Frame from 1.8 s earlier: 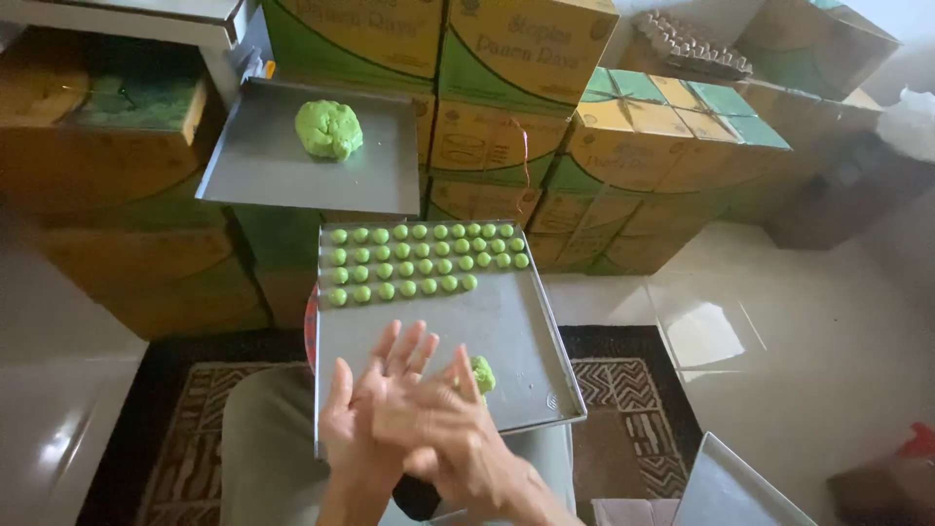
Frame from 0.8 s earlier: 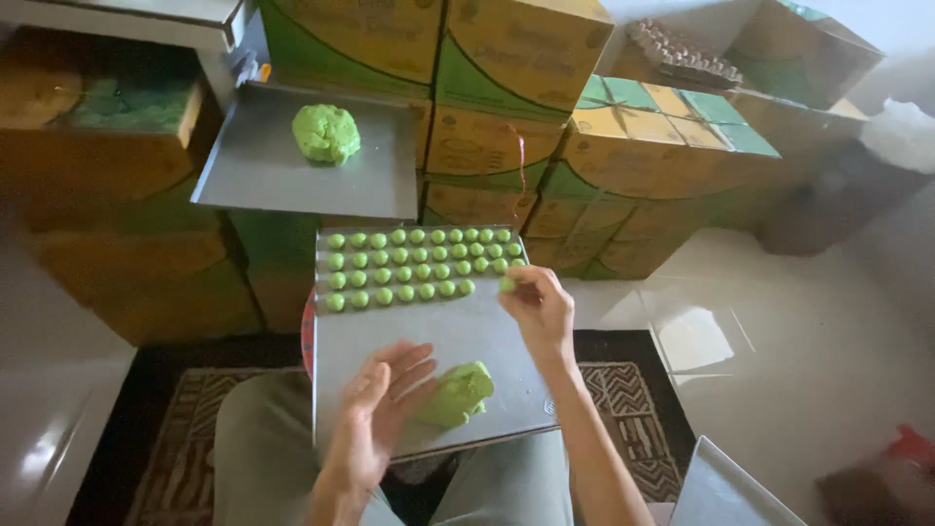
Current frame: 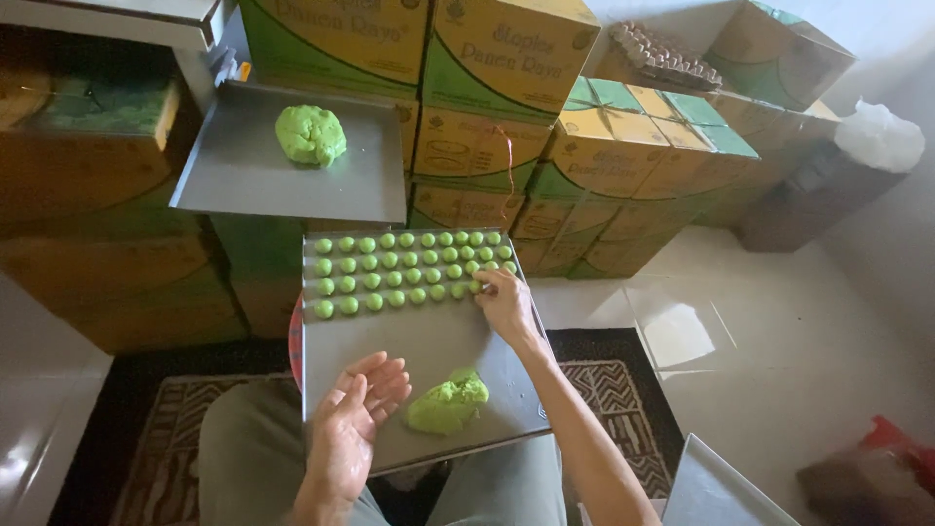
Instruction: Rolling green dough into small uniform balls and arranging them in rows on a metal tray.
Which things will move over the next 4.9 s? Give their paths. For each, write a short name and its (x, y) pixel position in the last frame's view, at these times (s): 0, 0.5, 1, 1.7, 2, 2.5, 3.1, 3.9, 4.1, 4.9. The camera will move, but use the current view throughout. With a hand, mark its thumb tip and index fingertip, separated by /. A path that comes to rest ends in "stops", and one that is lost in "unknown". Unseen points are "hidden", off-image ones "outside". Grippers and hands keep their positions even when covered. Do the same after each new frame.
small green dough ball: hidden hidden hidden (470, 374) (440, 393) hidden hidden (416, 391) (430, 398) (396, 418)
left hand: (362, 377)/(384, 358) (370, 379)/(392, 360) (439, 402)/(454, 384) (438, 395)/(450, 378) (428, 392)/(428, 387) (432, 397)/(441, 379) (430, 401)/(441, 397) (405, 379)/(419, 371) (417, 384)/(443, 381) (350, 358)/(407, 323)
right hand: (478, 298)/(472, 274) (492, 298)/(483, 279) (477, 392)/(469, 381) (472, 387)/(479, 368) (436, 409)/(431, 375) (452, 388)/(430, 393) (438, 398)/(427, 397) (458, 392)/(459, 356) (430, 402)/(425, 384) (404, 479)/(394, 392)

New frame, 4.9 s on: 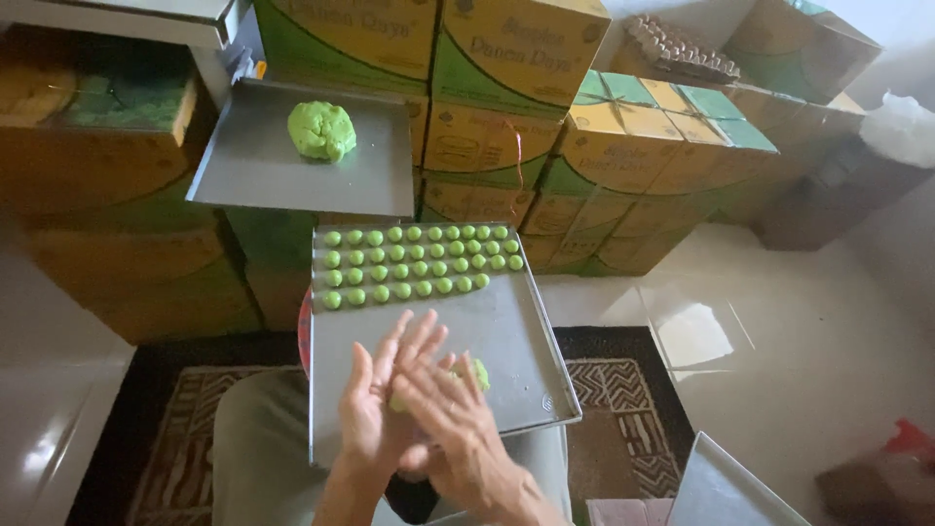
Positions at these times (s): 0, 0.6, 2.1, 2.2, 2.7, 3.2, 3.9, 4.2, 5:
small green dough ball: (397, 402) hidden (392, 413) (377, 431) (400, 416) (420, 403) (436, 384) (435, 395) (488, 315)
left hand: (354, 344)/(410, 310) (356, 351)/(433, 314) (331, 357)/(407, 312) (318, 351)/(384, 304) (337, 357)/(410, 318) (371, 358)/(430, 324) (428, 380)/(457, 390) (425, 384)/(448, 398) (410, 369)/(444, 360)
right hand: (403, 459)/(395, 377) (411, 465)/(396, 372) (414, 462)/(390, 394) (428, 507)/(373, 448) (404, 472)/(390, 412) (414, 414)/(416, 381) (426, 404)/(431, 365) (423, 412)/(425, 369) (480, 329)/(484, 305)

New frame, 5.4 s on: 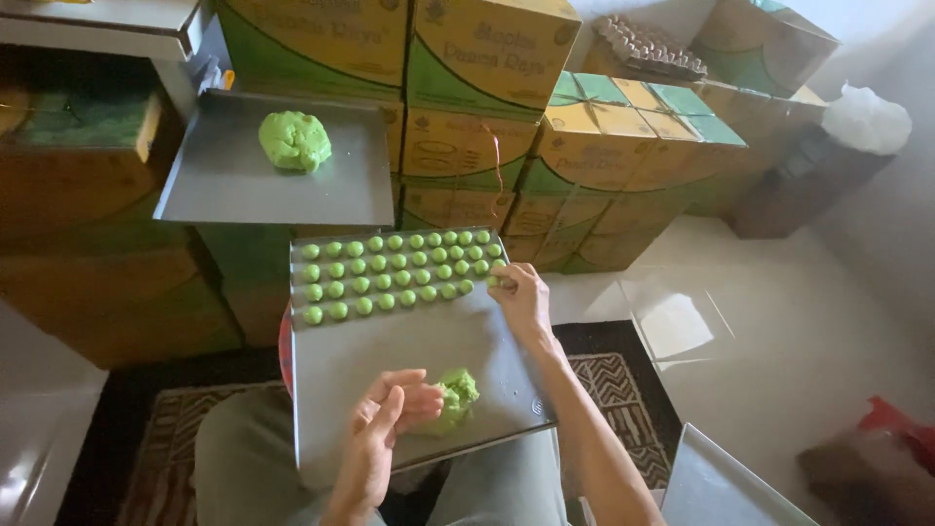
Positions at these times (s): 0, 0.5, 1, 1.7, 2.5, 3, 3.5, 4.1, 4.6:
small green dough ball: hidden hidden hidden hidden hidden (469, 362) (458, 367) (440, 376) (422, 391)
left hand: (401, 389)/(426, 380) (402, 387)/(425, 380) (401, 387)/(425, 379) (412, 392)/(430, 383) (413, 392)/(432, 384) (421, 392)/(434, 378) (414, 392)/(408, 373) (410, 393)/(407, 363) (421, 396)/(433, 395)
right hand: (489, 292)/(489, 273) (484, 295)/(481, 271) (501, 291)/(488, 267) (469, 376)/(458, 376) (475, 366)/(467, 363) (481, 356)/(481, 348) (458, 371)/(461, 351) (452, 386)/(441, 367) (428, 397)/(430, 387)

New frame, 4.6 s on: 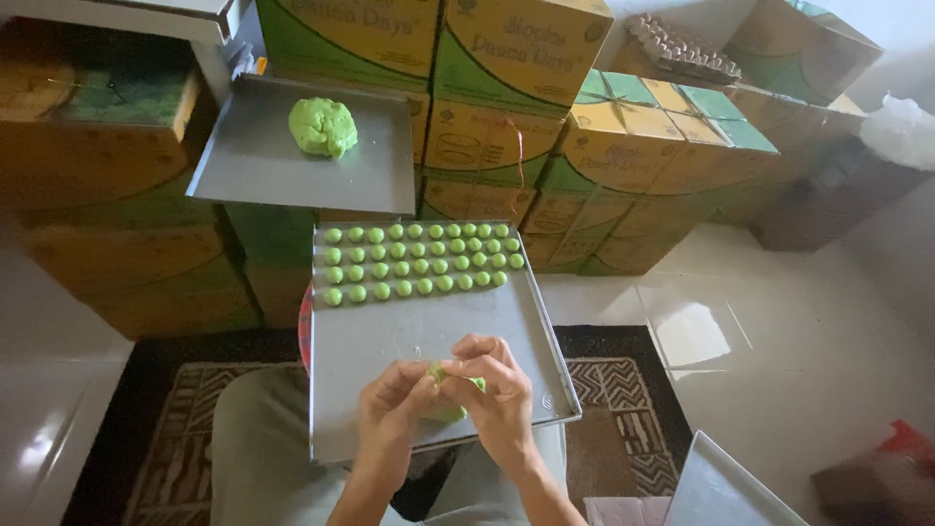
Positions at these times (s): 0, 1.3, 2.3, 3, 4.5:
small green dough ball: (437, 374) (426, 369) hidden hidden (409, 401)
left hand: (435, 378)/(447, 379) (420, 372)/(432, 350) (434, 379)/(462, 368) (423, 337)/(473, 305) (352, 339)/(424, 300)
right hand: (442, 380)/(444, 370) (460, 386)/(459, 381) (444, 383)/(434, 370) (424, 444)/(399, 362) (431, 441)/(409, 383)

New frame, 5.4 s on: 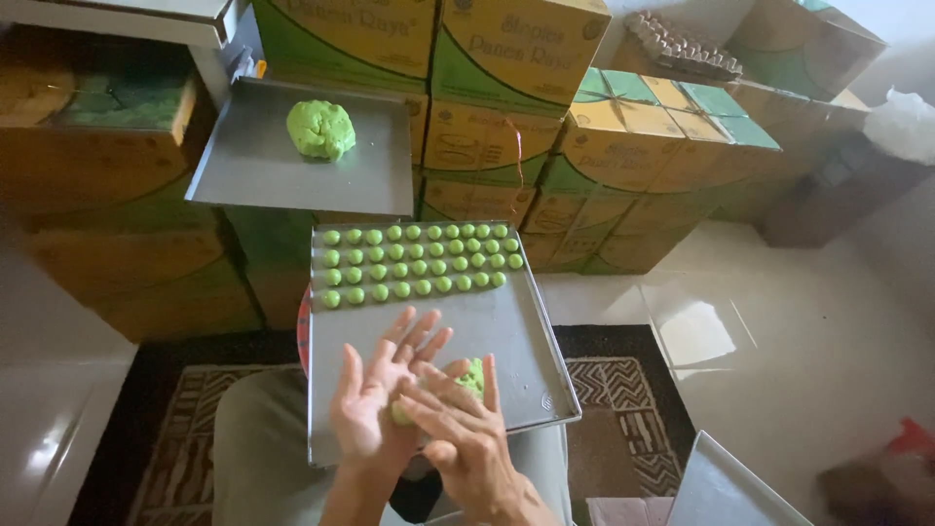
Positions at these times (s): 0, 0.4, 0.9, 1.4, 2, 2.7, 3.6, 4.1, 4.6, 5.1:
small green dough ball: (400, 413) (400, 427) (403, 413) (419, 411) (442, 388) (436, 377) (426, 381) hidden hidden hidden
left hand: (346, 345)/(414, 306) (347, 347)/(410, 311) (359, 349)/(421, 315) (375, 354)/(436, 322) (431, 396)/(453, 390) (449, 395)/(451, 400) (419, 376)/(427, 345) (365, 355)/(436, 320) (317, 343)/(387, 297) (354, 355)/(428, 318)
right hand: (435, 452)/(402, 404) (451, 448)/(404, 437) (434, 455)/(399, 393) (418, 417)/(415, 409) (445, 399)/(440, 392) (480, 382)/(472, 387) (443, 419)/(443, 347) (399, 463)/(377, 375) (417, 477)/(385, 394) (406, 483)/(375, 393)

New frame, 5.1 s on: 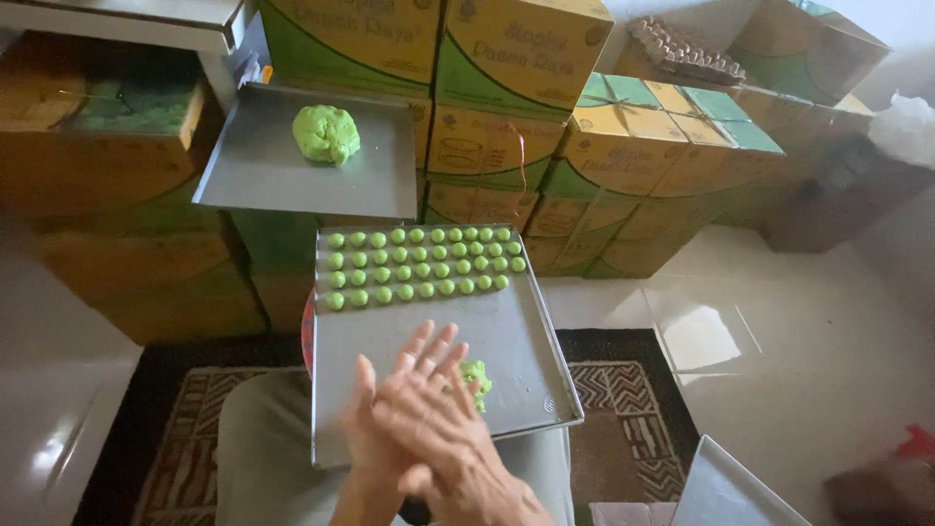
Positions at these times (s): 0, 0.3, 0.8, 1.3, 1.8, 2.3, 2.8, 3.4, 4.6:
small green dough ball: hidden hidden (397, 423) (451, 386) (452, 391) (448, 396) (436, 405) (423, 416) (524, 276)
left hand: (358, 358)/(431, 322) (363, 358)/(430, 324) (346, 355)/(402, 320) (437, 389)/(463, 357) (443, 388)/(473, 399) (437, 388)/(441, 422) (353, 362)/(408, 329) (376, 367)/(435, 334) (377, 367)/(394, 349)
right hand: (409, 485)/(379, 396) (411, 497)/(380, 420) (445, 474)/(396, 434) (435, 400)/(452, 382) (437, 413)/(447, 377) (434, 417)/(451, 355) outside/(371, 421) (421, 425)/(413, 395) (524, 284)/(528, 268)

